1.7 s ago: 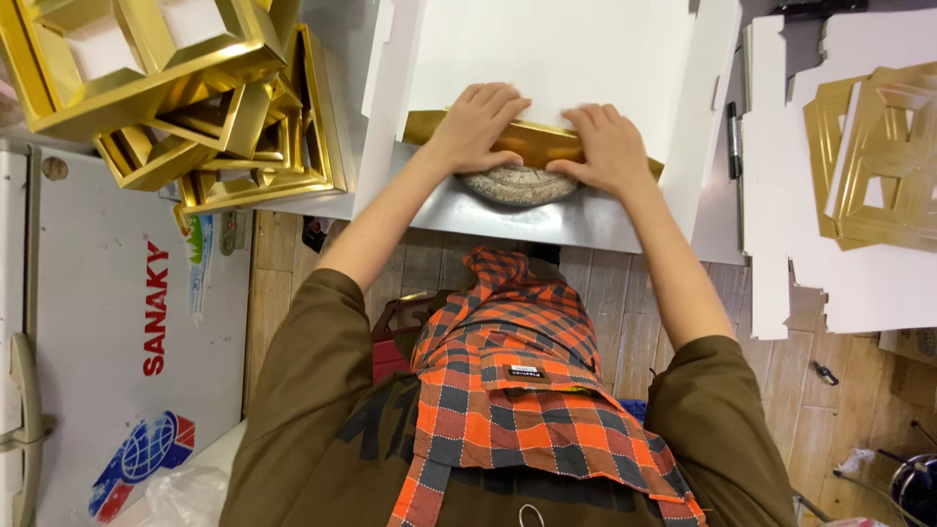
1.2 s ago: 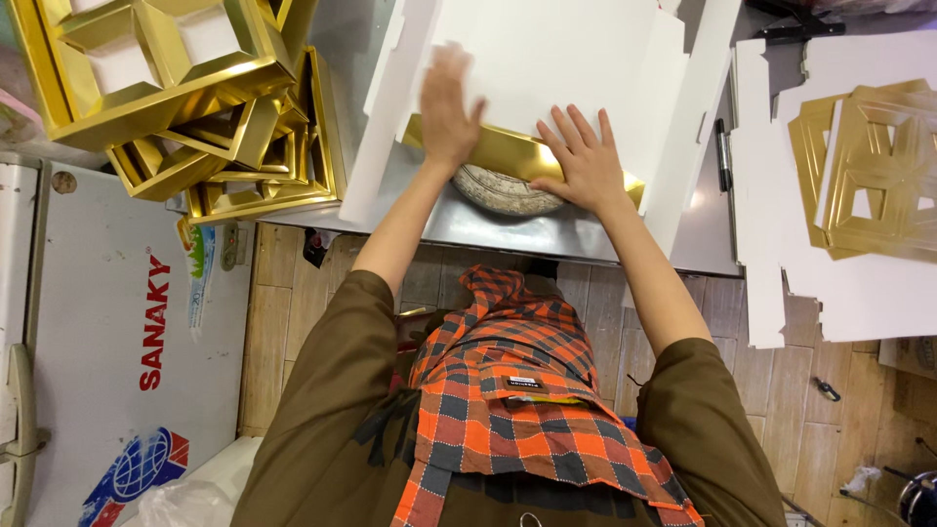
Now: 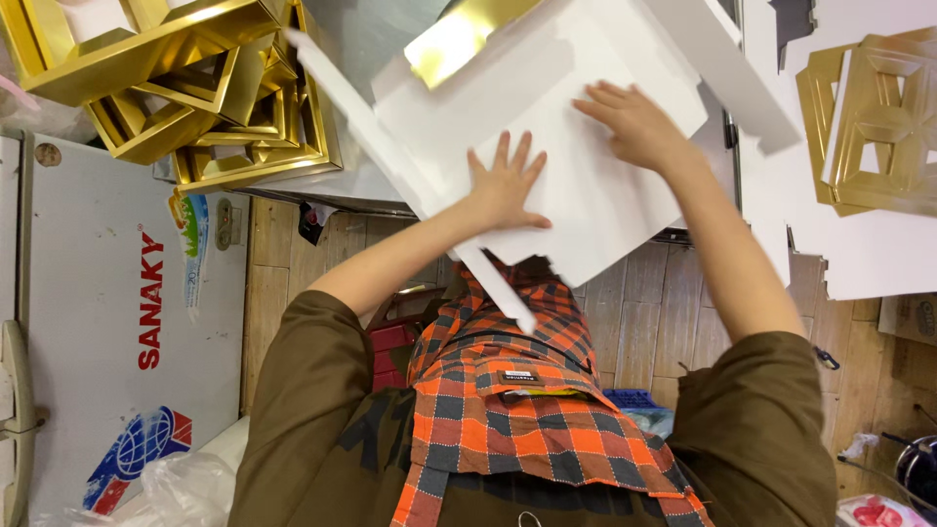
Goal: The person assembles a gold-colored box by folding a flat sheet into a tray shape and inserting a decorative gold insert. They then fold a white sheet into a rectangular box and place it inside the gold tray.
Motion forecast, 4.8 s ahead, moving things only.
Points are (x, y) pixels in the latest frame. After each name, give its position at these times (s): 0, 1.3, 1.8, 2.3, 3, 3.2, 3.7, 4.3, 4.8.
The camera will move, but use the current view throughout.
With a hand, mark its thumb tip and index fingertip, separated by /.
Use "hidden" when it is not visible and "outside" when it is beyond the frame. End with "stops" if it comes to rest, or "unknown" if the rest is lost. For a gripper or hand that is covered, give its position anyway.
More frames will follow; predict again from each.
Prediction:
gold and white cardboard box: (539, 132) (544, 42) (558, 33) (550, 33) (548, 62) (545, 65) (549, 55) (540, 62) (547, 69)
left hand: (545, 231)/(543, 153) (464, 87)/(444, 76) (489, 70)/(509, 34) (519, 132)/(526, 53) (512, 186)/(508, 124) (505, 170)/(509, 122) (516, 134)/(509, 127) (515, 176)/(516, 124) (517, 175)/(512, 148)
right hand: (622, 133)/(577, 100) (617, 116)/(641, 88) (541, 127)/(566, 57) (534, 135)/(564, 63) (533, 183)/(554, 134) (547, 168)/(552, 133) (558, 143)/(564, 130) (560, 178)/(579, 101) (557, 180)/(580, 122)

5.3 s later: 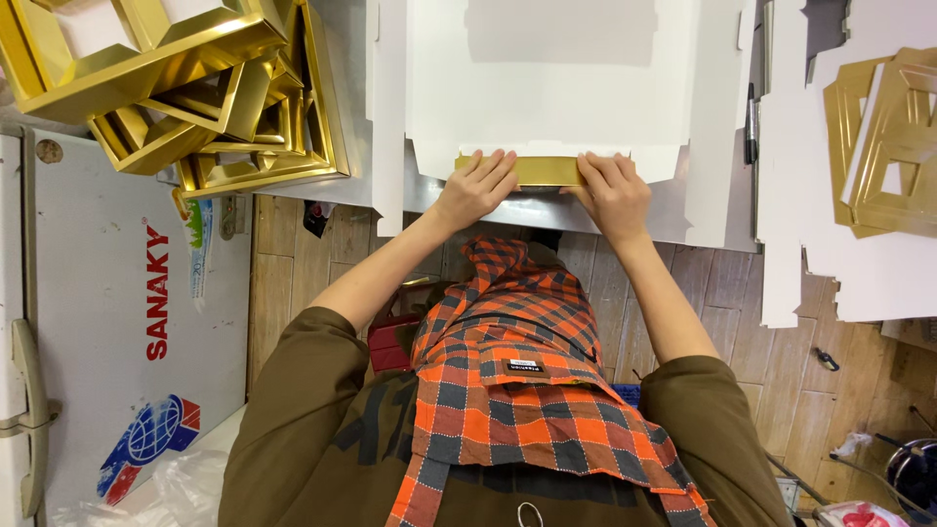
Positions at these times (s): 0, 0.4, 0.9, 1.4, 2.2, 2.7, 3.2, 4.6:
gold and white cardboard box: (553, 73) (552, 64) (553, 36) (558, 27) (581, 43) (565, 78) (568, 102) (549, 61)
left hand: (518, 186)/(506, 174) (517, 185)/(509, 144) (524, 144)/(508, 102) (542, 91)/(525, 59) (528, 74)/(509, 56) (484, 109)/(470, 91) (429, 112)/(426, 93) (457, 64)/(431, 56)
right hand: (566, 188)/(584, 158) (565, 185)/(578, 153) (567, 133)/(588, 104) (557, 102)/(578, 55) (553, 87)/(574, 71) (666, 40)/outside (695, 79)/(728, 42) (639, 128)/(657, 114)

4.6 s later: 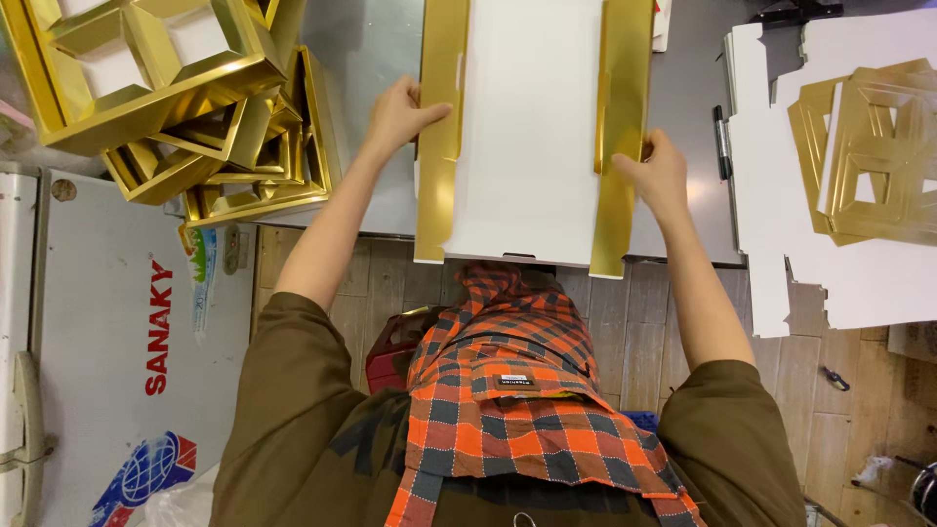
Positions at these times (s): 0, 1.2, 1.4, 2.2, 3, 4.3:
left hand: (444, 108)/(419, 101) (448, 166)/(435, 154) (438, 124)/(442, 81) (503, 149)/(522, 103) (489, 175)/(524, 144) (412, 202)/(409, 195)
right hand: (620, 161)/(636, 148) (592, 160)/(600, 152) (562, 150)/(564, 129) (548, 148)/(543, 131) (542, 163)/(545, 154) (531, 169)/(536, 165)

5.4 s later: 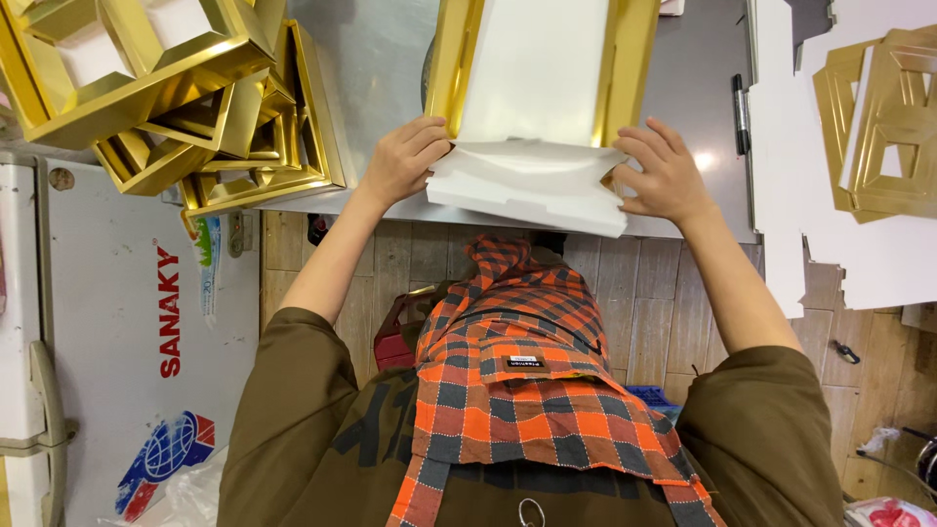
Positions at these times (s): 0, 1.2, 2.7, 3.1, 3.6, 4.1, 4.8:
gold and white cardboard box: (539, 85) (515, 73) (513, 106) (520, 97) (530, 84) (533, 80) (536, 92)
left hand: (432, 158)/(443, 147) (609, 88)/(616, 74) outside outside outside outside outside
right hand: (616, 185)/(632, 177) (613, 118)/(685, 80) outside outside outside outside outside

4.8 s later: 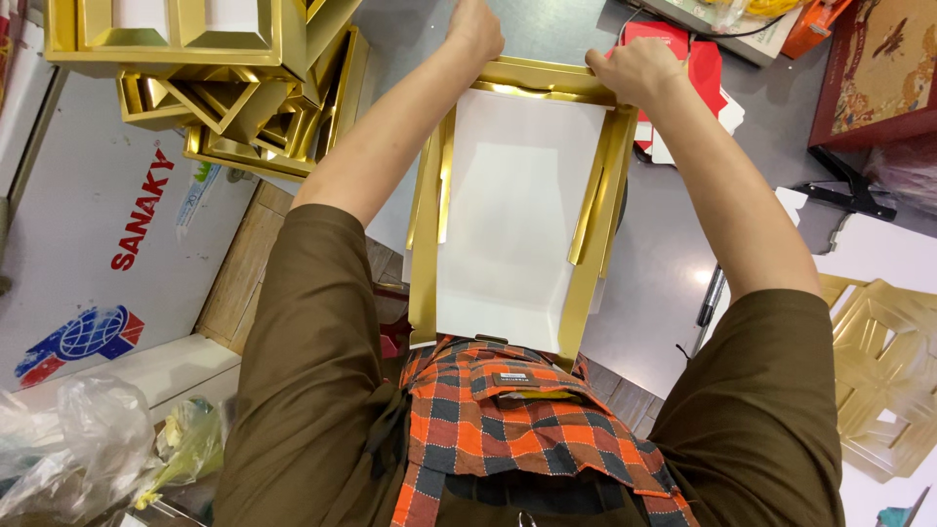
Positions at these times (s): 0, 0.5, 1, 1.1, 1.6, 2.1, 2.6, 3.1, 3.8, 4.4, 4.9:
gold and white cardboard box: (517, 202) (514, 206) (521, 226) (521, 227) (521, 213) (531, 210) (545, 201) (543, 194) (516, 211) (523, 216) (527, 209)
left hand: (470, 50)/(471, 46) (468, 47)/(477, 32) (401, 296)/(443, 268) (395, 295)/(440, 270) (461, 240)/(495, 209) (480, 248)/(515, 232) (490, 249)/(530, 231) (519, 255)/(531, 247) (424, 272)/(416, 275) (420, 271)/(433, 265) (431, 273)/(435, 258)
right hand: (626, 82)/(608, 61) (611, 91)/(626, 55) (592, 338)/(580, 300) (586, 325)/(589, 299) (561, 256)/(564, 231) (559, 260)/(556, 248) (574, 251)/(570, 244) (540, 260)/(552, 248) (514, 263)/(530, 262) (626, 304)/(637, 288) (599, 299)/(612, 293)

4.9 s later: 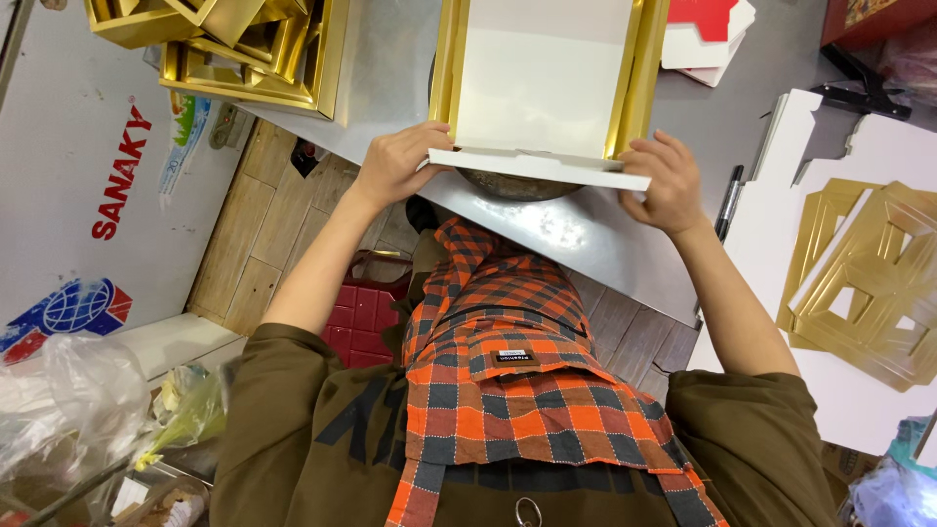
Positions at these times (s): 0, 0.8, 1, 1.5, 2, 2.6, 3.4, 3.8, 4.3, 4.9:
gold and white cardboard box: (542, 76) (506, 96) (498, 100) (486, 98) (534, 123) (551, 127) (544, 140) (545, 129) (556, 117) (540, 124)
left hand: (442, 159)/(446, 138) (553, 186)/(563, 111) (546, 189)/(564, 112) (524, 163)/(541, 127) unknown
right hand: (618, 178)/(632, 169) (596, 90)/(639, 38) (566, 91)/(618, 29) (567, 99)/(602, 25) (629, 79)/(641, 32) (665, 48)/(663, 36) (643, 52)/(629, 29) (630, 35)/(650, 5) (635, 128)/(648, 88) (623, 145)/(636, 106)

